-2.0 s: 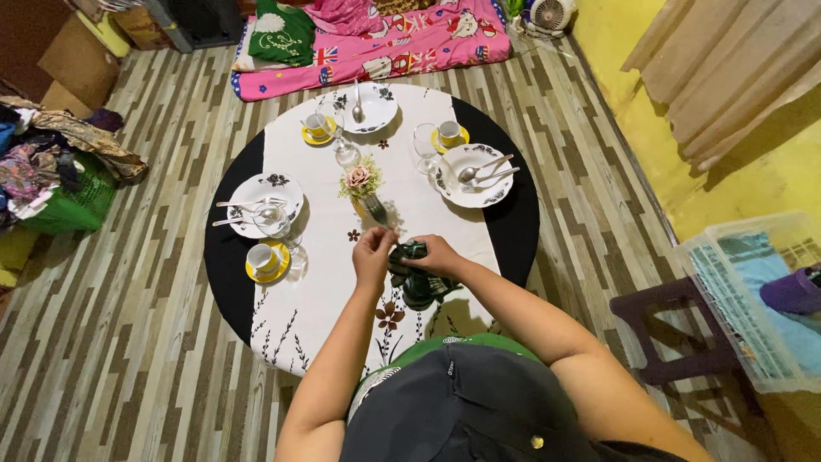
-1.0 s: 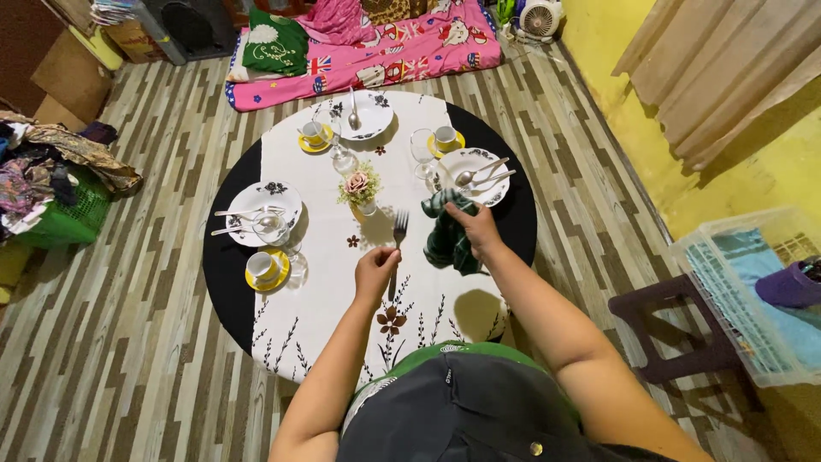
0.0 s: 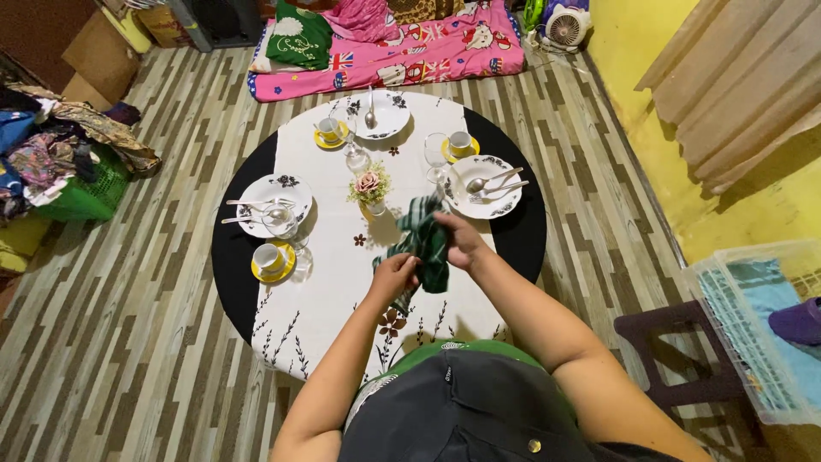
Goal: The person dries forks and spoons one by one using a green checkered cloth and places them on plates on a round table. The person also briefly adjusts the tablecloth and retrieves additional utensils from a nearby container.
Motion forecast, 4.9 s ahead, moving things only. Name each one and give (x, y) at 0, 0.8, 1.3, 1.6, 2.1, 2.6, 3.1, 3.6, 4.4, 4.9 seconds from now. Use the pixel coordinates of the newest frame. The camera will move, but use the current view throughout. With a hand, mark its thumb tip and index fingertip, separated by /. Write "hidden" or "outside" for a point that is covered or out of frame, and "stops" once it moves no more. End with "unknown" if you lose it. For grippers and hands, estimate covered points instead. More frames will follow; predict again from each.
metal fork: (425, 231) (430, 228) (401, 261) (400, 264) (389, 255) (418, 258) (401, 247) (346, 239) (450, 263) (542, 263)
green checkered cloth: (422, 244) (428, 267) (425, 280) (431, 283) (433, 289) (435, 251) (429, 279) (433, 283) (415, 312) (415, 312)
left hand: (415, 259)/(421, 261) (419, 266)/(424, 268) (394, 247)/(390, 245) (377, 245)/(377, 245) (349, 233)/(349, 234) (415, 265)/(408, 268) (399, 245)/(394, 238) (328, 233)/(332, 233) (438, 264)/(452, 261) (522, 234)/(517, 224)
right hand: (433, 215)/(427, 214) (419, 231)/(424, 232) (403, 277)/(402, 269) (404, 278)/(405, 272) (414, 266)/(415, 261) (428, 223)/(434, 223) (411, 271)/(407, 263) (412, 292)/(408, 267) (452, 290)/(456, 296) (564, 290)/(565, 297)

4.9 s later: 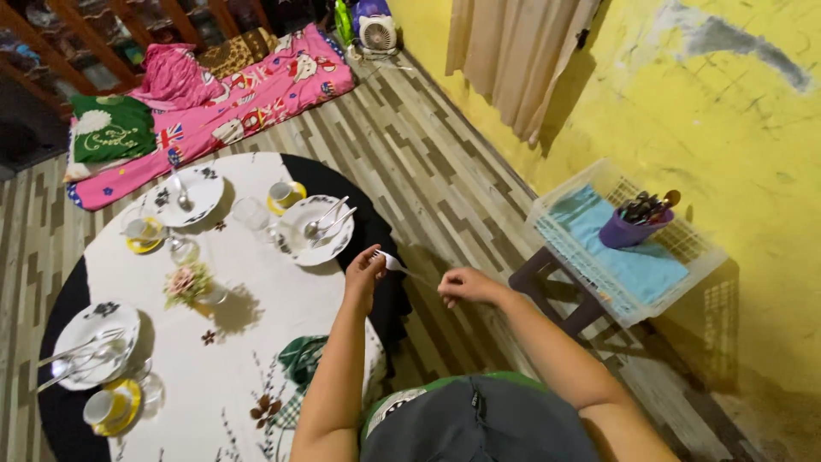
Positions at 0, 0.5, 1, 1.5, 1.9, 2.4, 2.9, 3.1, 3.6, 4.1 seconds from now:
metal fork: (410, 273) (453, 202) (430, 162) (384, 139) (351, 124) (301, 134) (252, 150) (241, 157) (228, 160) (237, 178)
left hand: (382, 256)/(378, 247) (419, 215)/(418, 216) (403, 182)/(401, 185) (365, 167)/(363, 170) (337, 153)/(336, 157) (302, 172)/(293, 167) (269, 186)/(250, 182) (263, 192)/(242, 194) (260, 180)/(242, 189) (253, 165)/(238, 177)
right hand: (436, 289)/(441, 294) (485, 192)/(482, 194) (457, 148)/(459, 147) (404, 120)/(403, 118) (366, 105)/(364, 104) (311, 117)/(310, 116) (258, 136)/(257, 136) (244, 144)/(243, 144) (233, 155)/(233, 157) (237, 169)/(236, 170)

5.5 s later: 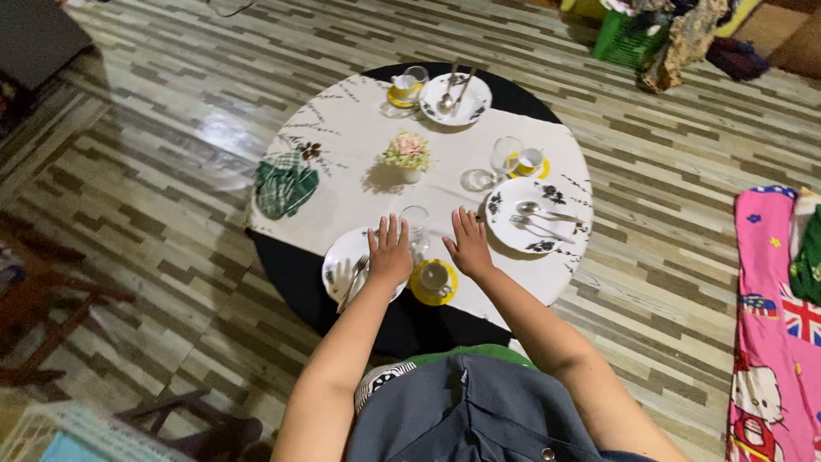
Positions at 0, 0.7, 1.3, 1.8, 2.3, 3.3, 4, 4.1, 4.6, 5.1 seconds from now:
left hand: (408, 253)/(404, 222) (348, 278)/(335, 249) (327, 273)/(321, 244) (313, 254)/(315, 225) (285, 233)/(298, 205) (317, 213)/(329, 175) (289, 220)/(314, 199) (280, 237)/(307, 217) (213, 311)/(236, 314) (101, 406)/(108, 440)
right hand: (443, 237)/(453, 212) (379, 248)/(387, 218) (364, 236)/(379, 209) (346, 245)/(364, 218) (334, 231)/(355, 208) (346, 227)/(371, 207) (298, 246)/(325, 238) (288, 258)/(314, 257) (217, 351)/(229, 372) outside

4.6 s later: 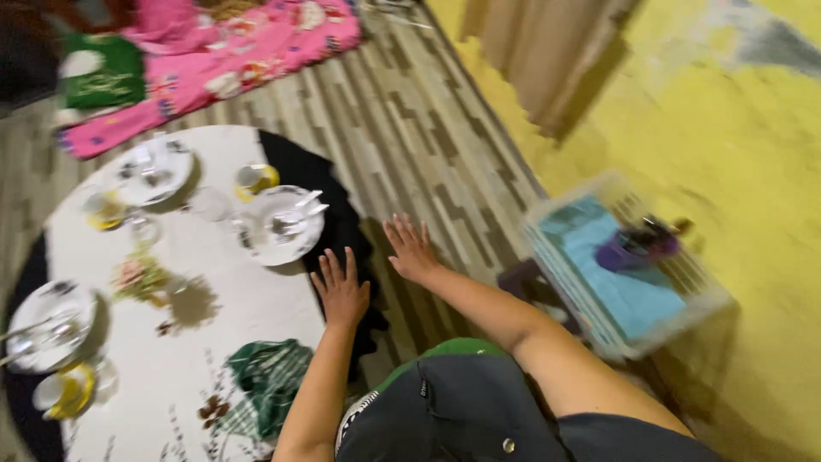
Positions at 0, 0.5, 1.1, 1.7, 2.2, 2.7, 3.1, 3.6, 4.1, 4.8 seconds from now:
metal spoon: hidden hidden hidden hidden hidden hidden hidden hidden (669, 225) (563, 222)
left hand: (368, 286)/(347, 249) (479, 291)/(476, 250) (528, 284)/(541, 245) (561, 291)/(584, 255) (601, 277)/(624, 244) (626, 272)/(643, 240) (626, 270)/(641, 238) (629, 263)/(641, 230) (641, 247)/(635, 219) (537, 244)/(542, 239)
right hand: (391, 259)/(384, 222) (521, 271)/(525, 235) (595, 288)/(607, 257) (633, 306)/(653, 279) (658, 286)/(670, 264) (676, 251)/(672, 234) (671, 220)/(663, 246) (681, 228)/(674, 239) (705, 204)/(702, 204) (585, 192)/(583, 192)

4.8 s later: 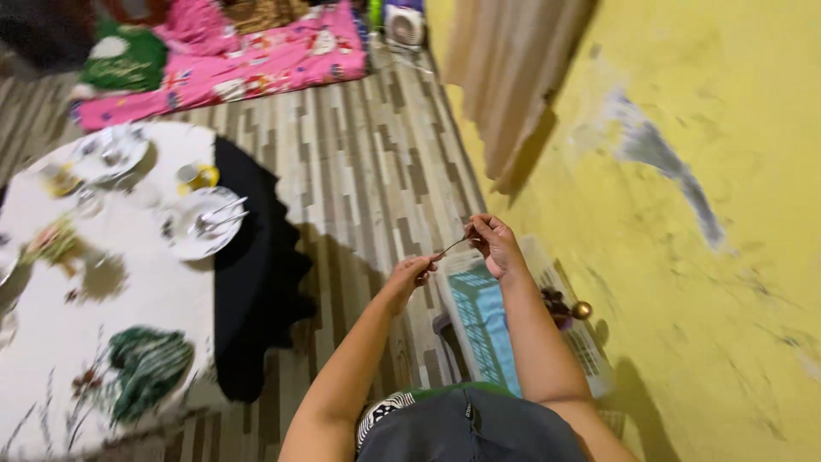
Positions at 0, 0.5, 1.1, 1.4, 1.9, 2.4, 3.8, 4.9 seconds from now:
green checkered cloth: (145, 368) (145, 368) (145, 368) (145, 368) (175, 347) (118, 307) (141, 296) (134, 277)
metal spoon: (454, 244) (325, 288) (205, 357) (145, 366) (56, 352) (108, 310) (113, 288) (111, 293)
left hand: (428, 259)/(437, 257) (313, 311)/(312, 299) (211, 384)/(207, 371) (148, 397)/(148, 387) (71, 373)/(72, 364) (114, 338)/(118, 329) (91, 312)/(101, 320) (95, 314)/(111, 304)
right hand: (474, 220)/(474, 219) (340, 266)/(336, 260) (205, 336)/(197, 328) (133, 336)/(137, 332) (155, 337)/(163, 305) (111, 289)/(115, 285) (125, 251)/(147, 267) (141, 250)/(129, 257)

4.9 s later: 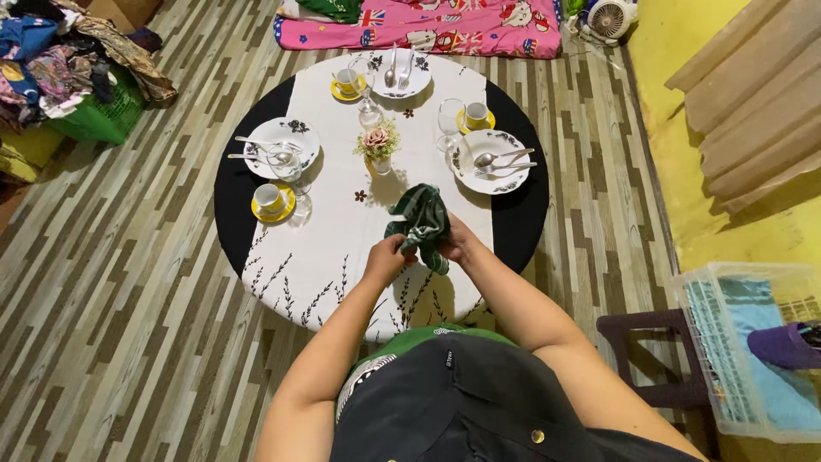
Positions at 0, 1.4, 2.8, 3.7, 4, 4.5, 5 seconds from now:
green checkered cloth: (422, 223) (432, 233) (428, 236) (422, 251) (422, 250) (417, 246) (430, 237)
metal spoon: (412, 234) (422, 230) (422, 218) (401, 225) (397, 218) (363, 205) (417, 224)
left hand: (406, 252)/(414, 245) (415, 244)/(420, 249) (414, 241)/(417, 246) (396, 214)/(398, 216) (411, 220)/(406, 219) (366, 209)/(377, 211) (407, 231)/(410, 237)
right hand: (441, 200)/(425, 203) (433, 193)/(428, 189) (420, 210)/(445, 185) (411, 252)/(409, 193) (407, 247)/(412, 193) (414, 240)/(412, 205) (418, 213)/(425, 203)

